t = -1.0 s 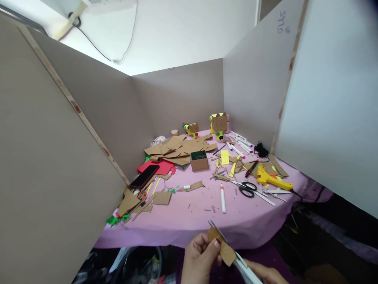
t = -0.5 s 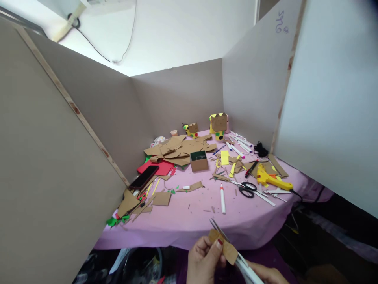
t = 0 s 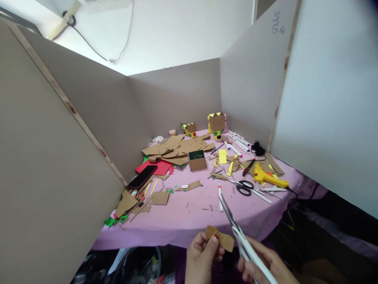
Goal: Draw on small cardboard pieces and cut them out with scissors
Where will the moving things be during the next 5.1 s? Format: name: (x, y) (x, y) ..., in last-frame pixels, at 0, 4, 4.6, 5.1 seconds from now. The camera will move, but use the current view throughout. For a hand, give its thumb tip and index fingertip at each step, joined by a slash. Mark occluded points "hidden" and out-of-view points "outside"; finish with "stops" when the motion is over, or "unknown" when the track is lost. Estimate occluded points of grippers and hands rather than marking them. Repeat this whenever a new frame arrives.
white-handled scissors: (237, 230) hidden hidden (230, 221)
small brown cardboard piece: (220, 238) (219, 243) (218, 246) (228, 249)

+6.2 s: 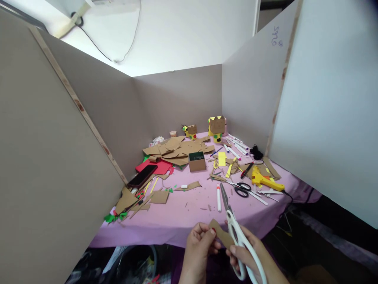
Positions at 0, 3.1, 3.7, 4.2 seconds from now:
small brown cardboard piece: (222, 234) (220, 247) (216, 251) (215, 235)
left hand: (216, 228)/(210, 234) (214, 231)/(210, 241) (216, 235)/(210, 243) (211, 226)/(207, 235)

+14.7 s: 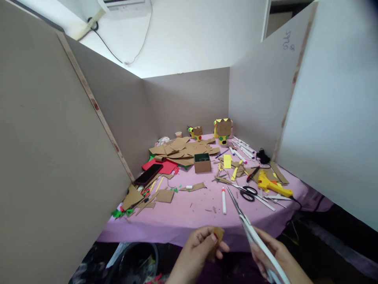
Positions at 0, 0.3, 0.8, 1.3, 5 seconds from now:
white-handled scissors: (245, 221) (232, 216) (232, 206) (238, 206) hidden
small brown cardboard piece: (217, 239) (218, 229) (226, 226) (221, 225) (219, 236)
left hand: (220, 233)/(222, 239) (219, 224)/(217, 228) (220, 221)/(217, 222) (220, 224)/(211, 232) (218, 228)/(217, 234)
right hand: (247, 244)/(238, 229) (228, 240)/(227, 219) (227, 231)/(228, 209) (230, 233)/(232, 212) unknown

